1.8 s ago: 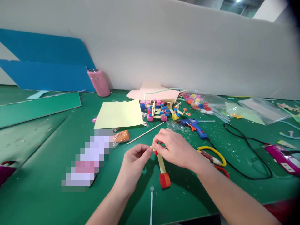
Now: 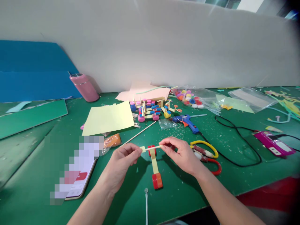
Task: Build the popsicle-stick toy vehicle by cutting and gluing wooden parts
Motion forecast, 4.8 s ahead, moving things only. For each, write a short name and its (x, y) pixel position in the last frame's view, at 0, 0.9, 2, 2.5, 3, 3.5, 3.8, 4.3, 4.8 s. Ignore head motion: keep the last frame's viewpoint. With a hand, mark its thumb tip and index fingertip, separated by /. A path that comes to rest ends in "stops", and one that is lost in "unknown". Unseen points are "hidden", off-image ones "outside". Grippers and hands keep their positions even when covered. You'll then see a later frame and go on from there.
small pale yellow paper piece: (143, 149) (143, 149) (144, 149) (144, 148) (144, 148) (146, 149) (151, 176) (161, 184) (147, 164)
left hand: (143, 149)/(140, 155) (145, 152)/(144, 153) (145, 151)/(145, 153) (145, 150)/(143, 153) (145, 150)/(143, 153) (142, 153)/(140, 154) (150, 174)/(154, 188) (161, 180)/(160, 191) (146, 165)/(146, 168)
right hand: (163, 146)/(159, 147) (145, 146)/(145, 150) (147, 146)/(147, 151) (155, 133)/(151, 136) (155, 138)/(153, 138) (150, 146)/(149, 149) (158, 177)/(155, 176) (165, 191)/(163, 191) (201, 140)/(201, 130)

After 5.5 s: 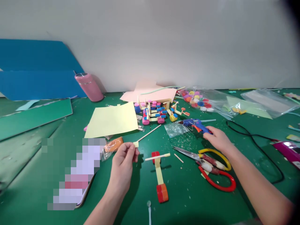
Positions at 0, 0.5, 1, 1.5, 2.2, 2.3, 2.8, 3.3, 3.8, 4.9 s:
small pale yellow paper piece: (136, 144) (139, 145) (153, 127) (169, 125) (154, 135) (153, 138) (152, 138) (151, 139) (150, 142) (151, 142)
blue hot glue gun: (197, 124) (183, 119) (186, 121) (212, 112) (175, 114) (165, 117) (156, 119) (155, 121) (170, 126) (170, 138)
left hand: (137, 145)/(137, 151) (138, 145)/(139, 149) (152, 128)/(153, 130) (170, 125)/(169, 129) (154, 134)/(153, 138) (152, 137)/(153, 141) (151, 140)/(152, 142) (151, 142)/(151, 145) (147, 143)/(148, 149) (148, 143)/(148, 149)
right hand: (204, 135)/(201, 133) (189, 126)/(191, 132) (192, 129)/(194, 136) (215, 122)/(213, 126) (171, 132)/(174, 129) (161, 135)/(164, 131) (154, 137)/(157, 133) (154, 139)/(156, 134) (173, 136)/(172, 137) (175, 150)/(172, 145)

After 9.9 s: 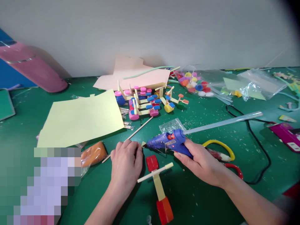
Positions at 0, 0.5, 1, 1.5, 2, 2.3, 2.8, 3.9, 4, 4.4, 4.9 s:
small pale yellow paper piece: (143, 144) (143, 144) (143, 144) (141, 143) (137, 141) (137, 141) (138, 141) (131, 140) (125, 143) (125, 174) (131, 181)
blue hot glue gun: (171, 141) (171, 140) (171, 141) (176, 136) (177, 136) (178, 136) (207, 115) (198, 123) stops
left hand: (140, 147)/(141, 154) (140, 146)/(141, 153) (140, 147)/(141, 153) (137, 146)/(139, 152) (136, 145)/(136, 151) (134, 145)/(136, 150) (137, 145)/(137, 151) (129, 145)/(130, 150) (122, 149)/(125, 155) (117, 183)/(119, 191) (126, 190)/(129, 195)
right hand: (176, 153)/(174, 147) (176, 152)/(173, 147) (177, 154)/(173, 146) (180, 151)/(176, 143) (182, 152)/(176, 149) (182, 152)/(178, 150) (205, 130)/(204, 130) (224, 123)/(221, 118) (224, 127)/(218, 127) (198, 148)/(195, 156) (192, 160)/(187, 155)

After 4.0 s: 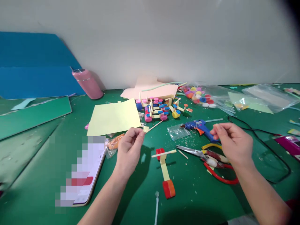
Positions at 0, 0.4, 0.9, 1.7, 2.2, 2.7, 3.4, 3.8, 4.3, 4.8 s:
small pale yellow paper piece: (146, 129) (147, 142) (150, 147) (153, 159) (146, 152) hidden hidden (156, 155) (154, 156) (153, 157)
left hand: (144, 132)/(145, 137) (143, 146)/(143, 152) (147, 151)/(148, 155) (151, 165)/(152, 171) (143, 159)/(145, 162) (150, 160)/(148, 166) (161, 157)/(159, 163) (145, 159)/(146, 161) (147, 158)/(148, 161) (151, 157)/(152, 161)
right hand: (215, 126)/(213, 128) (194, 138)/(192, 146) (189, 145)/(185, 142) (161, 157)/(159, 161) (166, 150)/(163, 151) (174, 155)/(170, 144) (172, 159)/(168, 145) (170, 158)/(166, 145) (162, 152)/(159, 153) (162, 153)/(159, 157)

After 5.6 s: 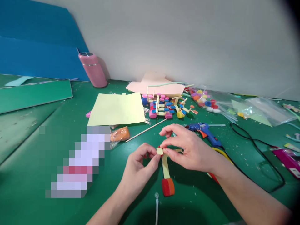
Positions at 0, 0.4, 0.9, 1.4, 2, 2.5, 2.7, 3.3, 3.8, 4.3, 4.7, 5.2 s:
left hand: (160, 155)/(158, 159) (159, 154)/(156, 153) (154, 152)/(157, 150) (154, 152)/(155, 151) (155, 155)/(159, 153) (155, 156)/(158, 154) (155, 155)/(158, 153) (157, 151)/(159, 152) (155, 151)/(159, 152) (158, 150)/(162, 149) (158, 148)/(162, 149) (160, 150)/(162, 152)
right hand: (168, 150)/(162, 153) (168, 150)/(161, 152) (168, 149)/(163, 152) (164, 147)/(161, 150) (163, 147)/(162, 150) (167, 141)/(162, 142) (165, 149)/(160, 135) (166, 150)/(160, 133) (167, 151)/(161, 134) (169, 153)/(163, 143) (167, 150)/(160, 138) (167, 152)/(160, 132)

